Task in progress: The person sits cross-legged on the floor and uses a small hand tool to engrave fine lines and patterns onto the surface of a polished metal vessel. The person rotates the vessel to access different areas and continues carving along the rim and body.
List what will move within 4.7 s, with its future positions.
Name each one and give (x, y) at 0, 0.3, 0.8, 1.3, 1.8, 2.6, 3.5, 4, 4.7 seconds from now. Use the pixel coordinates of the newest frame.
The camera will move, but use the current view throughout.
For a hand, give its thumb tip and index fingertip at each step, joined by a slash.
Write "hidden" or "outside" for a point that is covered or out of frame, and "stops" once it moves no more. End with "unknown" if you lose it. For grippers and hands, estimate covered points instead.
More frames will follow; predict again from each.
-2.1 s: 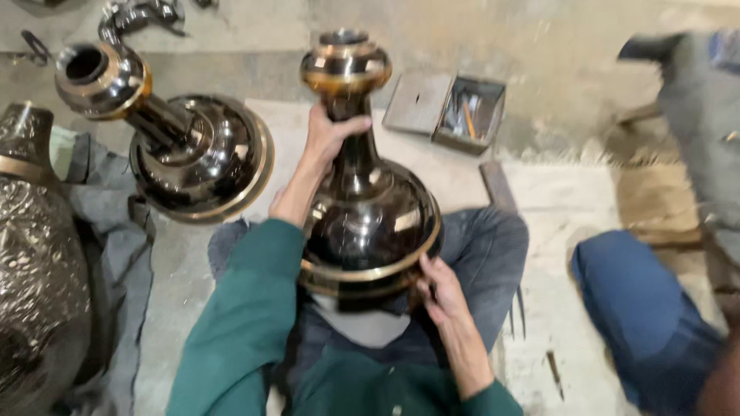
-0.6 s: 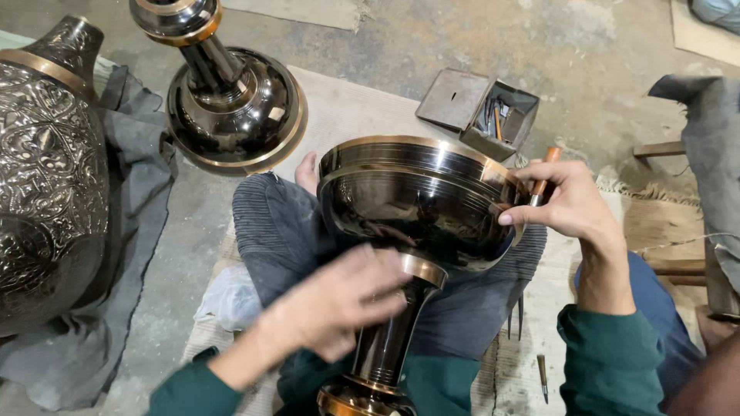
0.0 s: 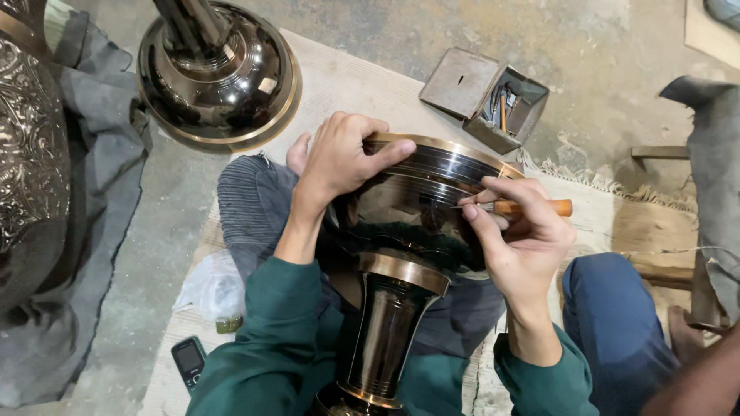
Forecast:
engraving tool with orange wooden handle: (515, 207) (510, 198) (510, 198) (507, 201) (504, 205) (501, 218) (504, 233) (503, 242) (511, 246)
left hand: (411, 149)/(381, 150) (415, 142)/(384, 151) (419, 139)/(383, 150) (419, 141)/(384, 153) (418, 145)/(380, 156) (413, 150)/(366, 160) (402, 157)/(368, 156) (404, 154)/(357, 161) (398, 149)/(352, 159)
right hand: (474, 207)/(486, 181) (461, 199)/(482, 168) (457, 197)/(463, 193) (455, 197)/(458, 198) (456, 209)/(455, 210) (459, 225)/(456, 224) (459, 237)/(459, 241) (455, 241)/(456, 247) (470, 245)/(477, 255)

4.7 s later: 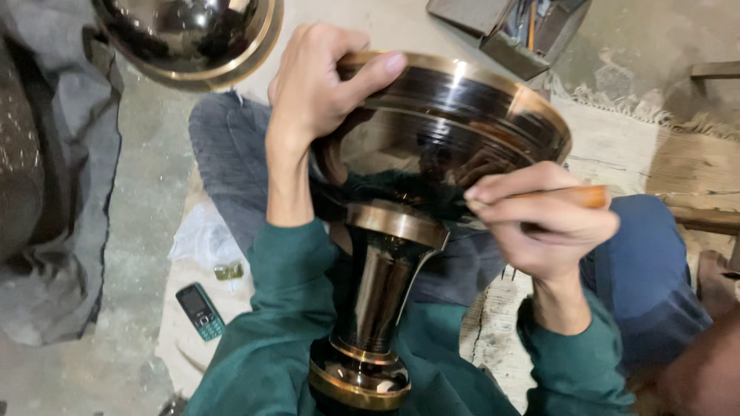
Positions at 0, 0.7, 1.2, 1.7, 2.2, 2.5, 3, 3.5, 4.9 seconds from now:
polished dark metal vase with brass bands: (410, 180) (430, 174) stops
engraving tool with orange wooden handle: (543, 198) (600, 151) (582, 177) (578, 179) (575, 181) (574, 182) (563, 193) (551, 204) (527, 218)
left hand: (400, 62)/(341, 78) (392, 44)/(335, 80) (391, 40)/(339, 78) (393, 44)/(339, 83) (393, 46)/(339, 83) (394, 43)/(337, 81) (393, 46)/(336, 83) stops
right hand: (489, 195)/(497, 208) (568, 124)/(582, 135) (538, 150)/(555, 158) (532, 154)/(548, 160) (533, 155)/(548, 164) (531, 155)/(547, 166) (527, 164)/(535, 180) (519, 173)/(526, 190) (499, 185)/(501, 202)

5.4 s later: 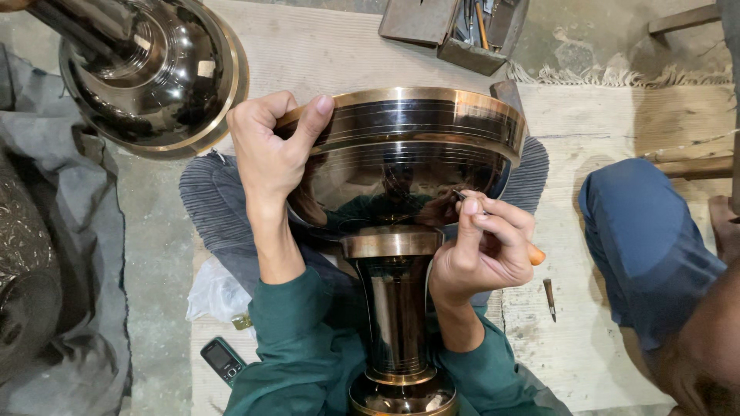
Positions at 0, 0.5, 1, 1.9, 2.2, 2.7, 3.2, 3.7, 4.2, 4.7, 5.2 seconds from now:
engraving tool with orange wooden handle: (499, 226) (491, 234) (488, 237) (482, 239) (483, 239) (478, 240) (499, 185) (499, 184) (501, 188) (523, 210) (508, 187)
right hand: (469, 198)/(472, 217) (460, 208)/(459, 227) (458, 211)/(458, 229) (450, 213)/(454, 233) (451, 213)/(452, 233) (443, 212)/(447, 231) (456, 175)/(466, 176) (448, 163)/(460, 167) (450, 165)/(460, 171) (485, 205)/(499, 209) (458, 177)/(468, 179)

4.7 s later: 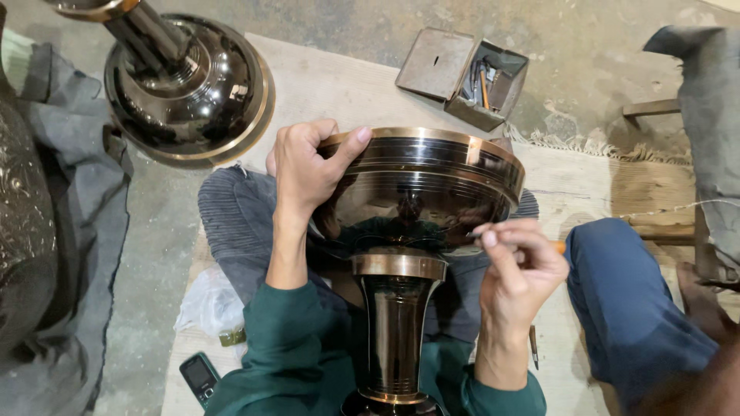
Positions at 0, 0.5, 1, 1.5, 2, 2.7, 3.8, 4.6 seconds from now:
engraving tool with orange wooden handle: (520, 242) (509, 219) (508, 215) (506, 216) (506, 217) (504, 223) (520, 216) (503, 224)
right hand: (487, 237)/(500, 240) (466, 209)/(476, 210) (465, 198)/(476, 201) (463, 194)/(473, 200) (462, 196)/(472, 202) (460, 199)/(467, 209) (484, 203)/(491, 210) (460, 198)/(470, 208)

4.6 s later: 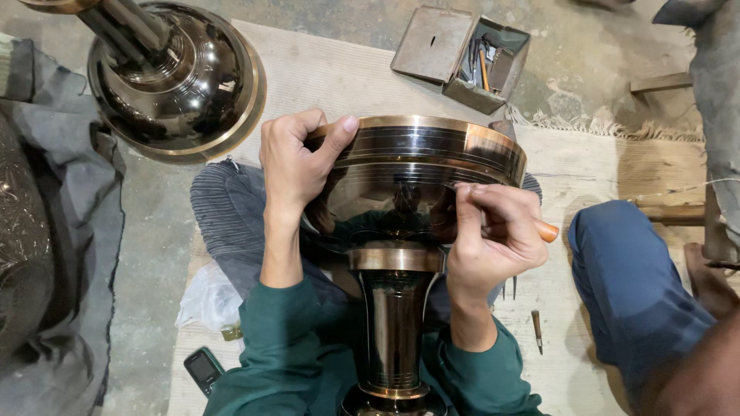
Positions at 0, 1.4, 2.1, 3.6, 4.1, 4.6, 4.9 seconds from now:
engraving tool with orange wooden handle: (506, 211) (497, 220) (487, 229) (514, 170) (516, 173) stops
right hand: (461, 185)/(472, 196) (456, 191)/(462, 203) (444, 200)/(448, 212) (463, 177)/(474, 178) (464, 179)/(478, 184) (470, 180)/(482, 187) (473, 183)/(485, 189)

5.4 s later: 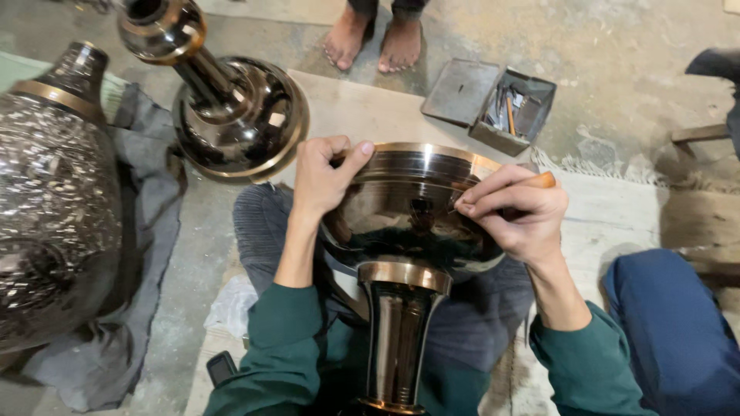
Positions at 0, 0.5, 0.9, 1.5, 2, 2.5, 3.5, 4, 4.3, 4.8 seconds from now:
engraving tool with orange wooden handle: (509, 193) (509, 192) (511, 196) (511, 195) (510, 198) (514, 198) (513, 209) (506, 200) stops
right hand: (470, 205)/(475, 211) (465, 207)/(473, 212) (473, 212)/(476, 218) (480, 220)/(481, 226) (487, 226)/(484, 232) (485, 217)/(492, 222) (471, 212)/(482, 208) (463, 207)/(471, 201) (460, 203)/(473, 207) (462, 206)/(471, 213)

